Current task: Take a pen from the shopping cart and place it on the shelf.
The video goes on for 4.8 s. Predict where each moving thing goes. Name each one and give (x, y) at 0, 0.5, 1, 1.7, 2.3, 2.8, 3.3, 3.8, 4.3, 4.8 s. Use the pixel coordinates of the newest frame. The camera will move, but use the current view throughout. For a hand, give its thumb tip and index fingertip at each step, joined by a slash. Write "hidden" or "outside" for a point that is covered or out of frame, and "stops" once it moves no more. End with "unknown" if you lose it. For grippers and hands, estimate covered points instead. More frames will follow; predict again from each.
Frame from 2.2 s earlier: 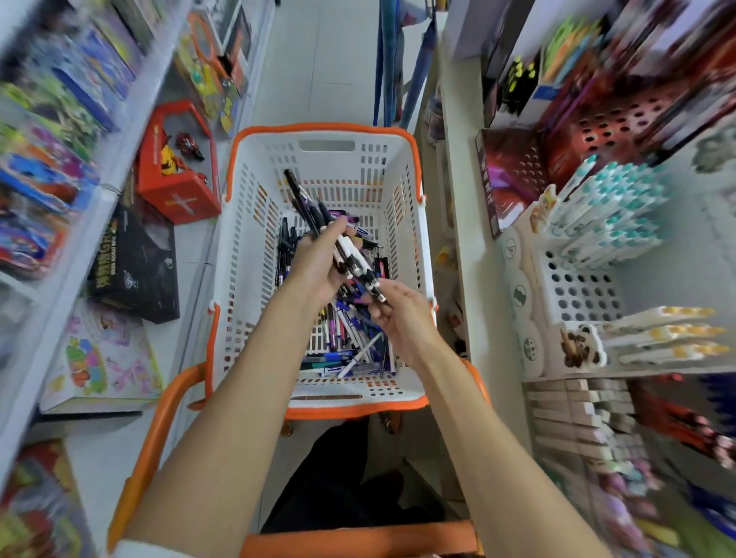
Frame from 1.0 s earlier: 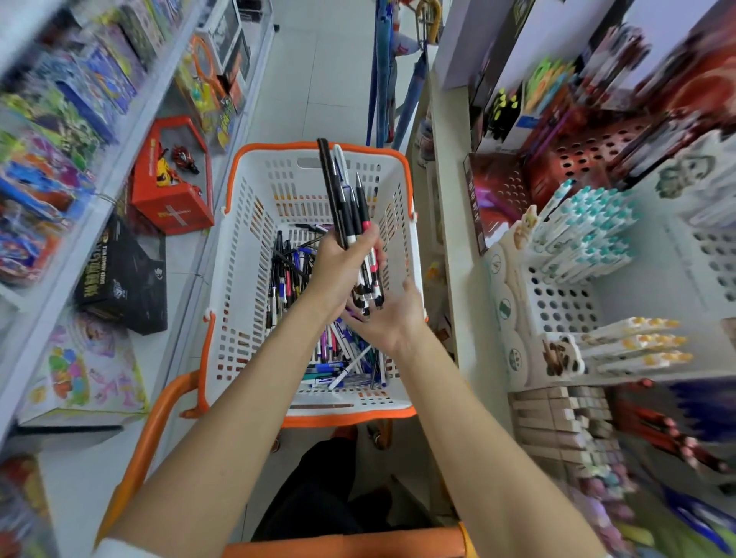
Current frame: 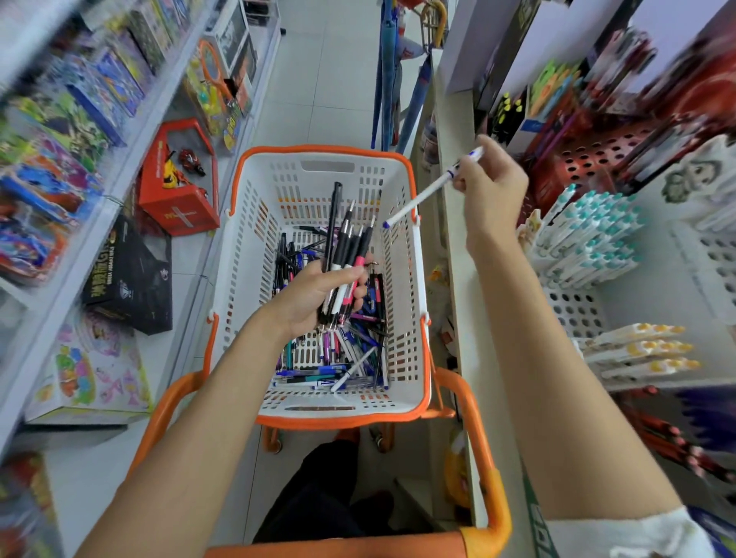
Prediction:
bunch of black and white pens: (344, 259) (363, 254) (319, 242) (346, 244) (356, 250) (360, 256) (359, 256) (382, 208) (647, 302) outside
white pen with blue clip: (432, 189) (375, 272) (339, 237) (369, 240) (401, 252) (402, 251) (404, 251) (402, 196) (718, 295) hidden
slim black pen: (331, 228) (361, 226) (374, 200) hidden hidden hidden hidden hidden hidden hidden
pink and black pen: (357, 269) (345, 258) (334, 247) (359, 250) (383, 251) (386, 254) (390, 256) (396, 209) (692, 329) outside
left hand: (366, 273)/(377, 265) (383, 274)/(395, 274) (345, 242)/(352, 240) (370, 243)/(378, 240) (375, 250)/(384, 247) (378, 253)/(374, 248) (392, 251)/(369, 246) (427, 221)/(416, 219) (696, 354)/(687, 336) outside
right hand: (464, 166)/(475, 142) (385, 178)/(402, 166) (395, 208)/(392, 198) (384, 216)/(383, 209) (389, 222)/(375, 210) (385, 221)/(373, 219) (385, 228)/(383, 207) (463, 228)/(425, 229) outside unknown

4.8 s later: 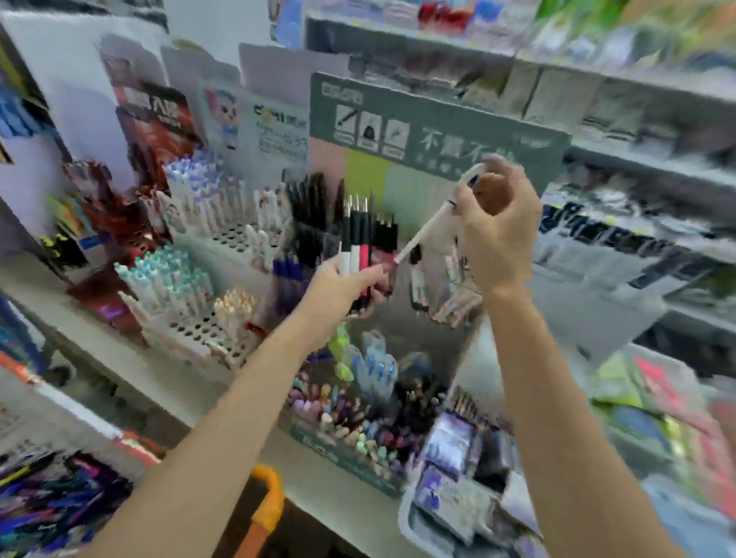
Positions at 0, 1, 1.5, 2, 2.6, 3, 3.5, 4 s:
bunch of black and white pens: (354, 251) (382, 258) (270, 234) (266, 234) (315, 236) (325, 238) (336, 234) (336, 236)
slim black pen: hidden (406, 252) (336, 179) (319, 207) hidden hidden hidden hidden
pink and black pen: (365, 253) (393, 260) (280, 232) (276, 233) (398, 192) (383, 248) (385, 262) hidden
black and white pen: hidden hidden hidden hidden hidden hidden (353, 242) (427, 220)
left hand: (381, 271)/(379, 275) (405, 273)/(408, 276) (295, 241)/(298, 235) (288, 236)/(296, 235) (330, 240)/(336, 244) (338, 243)/(347, 247) (355, 235)/(362, 247) (353, 246)/(357, 244)
right hand: (460, 186)/(476, 165) (422, 212)/(436, 174) (347, 140)/(359, 121) (327, 190)/(326, 168) (416, 172)/(431, 140) (387, 216)/(389, 207) (358, 202)/(365, 180) (438, 185)/(449, 177)

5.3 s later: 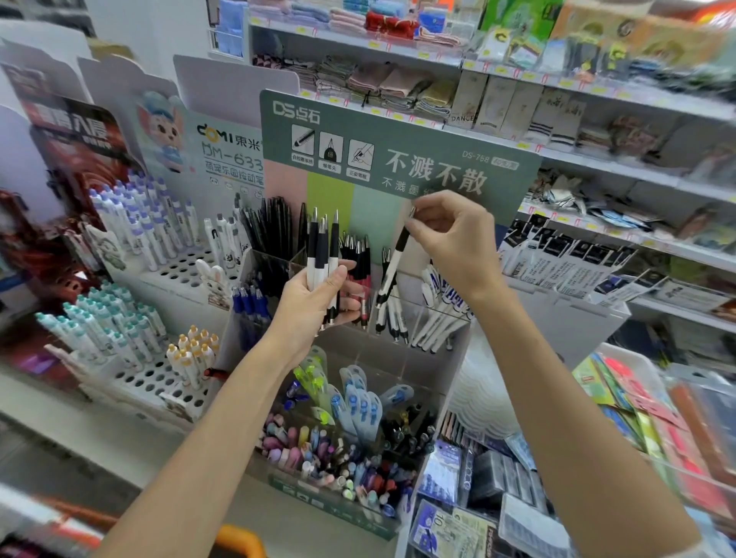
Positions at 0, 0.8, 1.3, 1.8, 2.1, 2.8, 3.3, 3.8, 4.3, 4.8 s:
bunch of black and white pens: (322, 262) (332, 268) (325, 263) (338, 268) (343, 267) (340, 263) (349, 269) hidden hidden hidden
black and white pen: hidden (342, 268) (413, 229) (392, 295) hidden hidden hidden hidden hidden hidden
black and white pen: hidden hidden hidden hidden hidden hidden (354, 269) (411, 238) (386, 296) hidden
black and white pen: hidden hidden hidden hidden hidden hidden (343, 269) (330, 261) (334, 261) (375, 256)
left hand: (342, 269)/(352, 266) (353, 277)/(363, 272) (350, 270)/(361, 269) (357, 273)/(368, 284) (350, 260)/(366, 284) (343, 269)/(367, 276) (359, 276)/(377, 276) (344, 267)/(359, 255) (347, 271)/(367, 271) (375, 268)/(396, 273)
right hand: (410, 223)/(412, 208) (419, 220)/(408, 211) (433, 198)/(438, 174) (394, 254)/(393, 252) (406, 219)/(400, 211) (417, 212)/(422, 203) (397, 239)/(392, 232) (425, 199)/(437, 191) (390, 257)/(392, 254) (382, 231)/(383, 213)

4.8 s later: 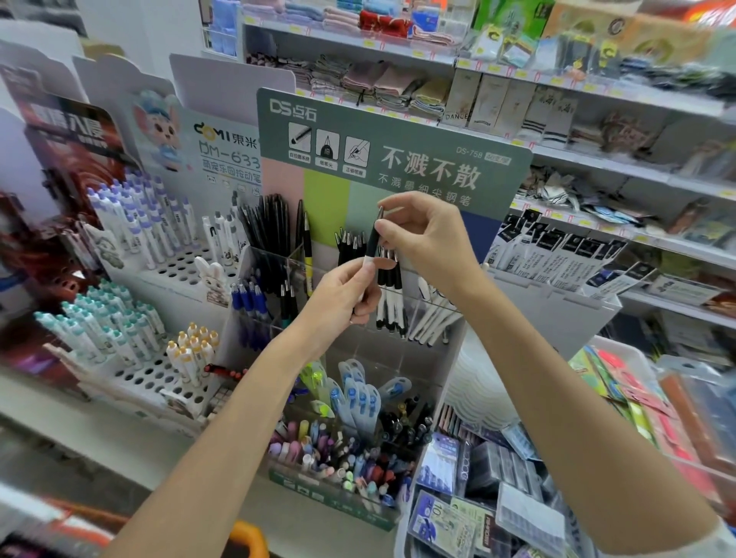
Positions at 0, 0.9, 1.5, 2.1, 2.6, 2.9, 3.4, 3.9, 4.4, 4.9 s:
black and white pen: (371, 251) (382, 294) hidden hidden hidden hidden hidden hidden hidden hidden
left hand: (372, 263)/(393, 268) (285, 270)/(305, 264) outside outside outside outside outside outside outside outside
right hand: (379, 226)/(380, 209) (386, 218)/(374, 206) (51, 469)/(40, 472) (59, 534)/(10, 527) (52, 540)/(20, 540) (51, 542)/(25, 547) (46, 545)/(36, 554) (48, 546)/(42, 551) (47, 542)/(32, 548) outside

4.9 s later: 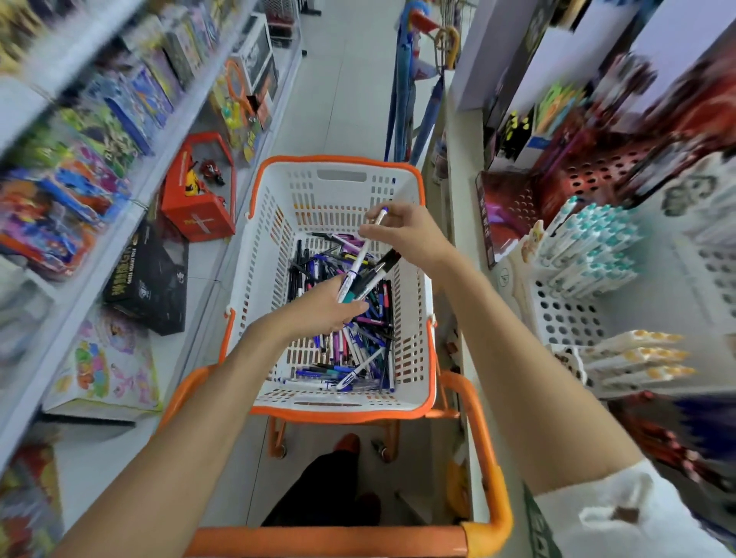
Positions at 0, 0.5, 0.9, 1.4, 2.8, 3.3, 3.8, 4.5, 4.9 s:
bunch of assorted pens: (363, 280) (322, 247) (323, 246) (337, 263) (400, 250) (514, 240) outside outside outside
white pen with blue clip: (361, 255) (347, 212) (335, 241) (357, 263) hidden (536, 236) outside outside outside
yellow and black pen: hidden hidden hidden hidden (415, 215) (531, 221) outside outside outside
teal and black pen: (354, 292) (317, 255) (316, 251) (330, 257) (386, 249) (493, 261) outside outside outside
left hand: (370, 303)/(363, 292) (340, 245)/(349, 249) (339, 240)/(349, 247) (358, 253)/(369, 252) (429, 245)/(431, 251) (542, 255)/(539, 258) outside outside outside
right hand: (362, 231)/(367, 225) (369, 238)/(364, 232) (378, 230)/(373, 219) (358, 223)/(363, 200) (423, 228)/(436, 173) (526, 279)/(494, 258) outside unknown

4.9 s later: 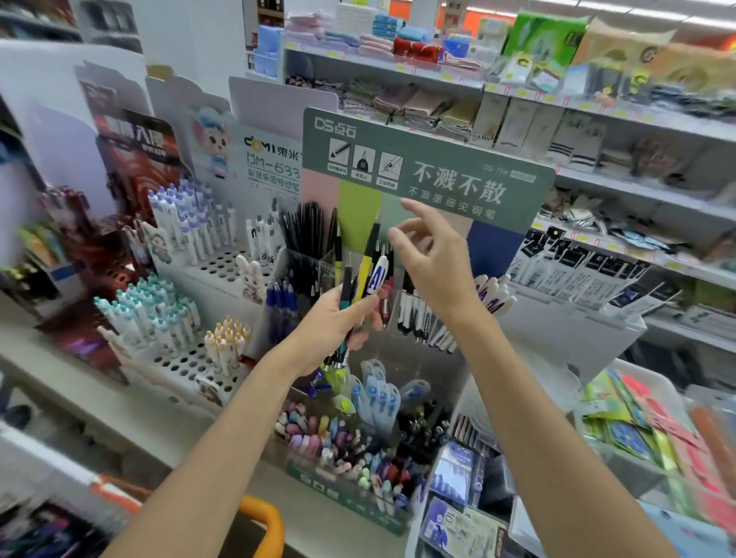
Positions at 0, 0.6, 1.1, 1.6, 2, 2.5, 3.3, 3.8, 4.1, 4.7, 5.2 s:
bunch of assorted pens: (354, 293) (280, 304) (307, 308) (318, 304) (368, 299) (392, 301) (344, 290) (316, 303) (343, 316) hidden hidden
white pen with blue clip: (370, 290) (291, 296) (321, 300) (332, 295) (412, 276) (474, 293) hidden hidden hidden hidden hidden
yellow and black pen: (365, 270) (351, 300) (348, 331) stops
purple and black pen: hidden (283, 314) (311, 313) (321, 313) (378, 307) (405, 300) (379, 265) (395, 326) (392, 345) (389, 336) (389, 336)
black and white pen: hidden hidden hidden hidden hidden hidden hidden (320, 300) (347, 322) (378, 311) (440, 258)
teal and black pen: (344, 306) (275, 318) (301, 313) (308, 307) (362, 296) (389, 304) (340, 284) (313, 305) (337, 313) (366, 293) (358, 281)
left hand: (377, 294)/(380, 306) (295, 292)/(306, 281) (323, 291)/(335, 279) (335, 286)/(349, 283) (389, 281)/(403, 275) (411, 288)/(427, 280) (366, 264)/(380, 258) (321, 294)/(327, 297) (351, 308)/(360, 305) (382, 292)/(393, 289) (357, 266)/(384, 270)
right hand: (393, 232)/(401, 202) (353, 283)/(362, 270) (352, 304)/(357, 310) (368, 285)/(359, 272) (430, 244)/(437, 223) (491, 267)/(500, 245) (404, 226)/(408, 214) (404, 301)/(406, 295) (397, 329)/(399, 322) (387, 268)/(389, 251) (462, 226)/(463, 216)

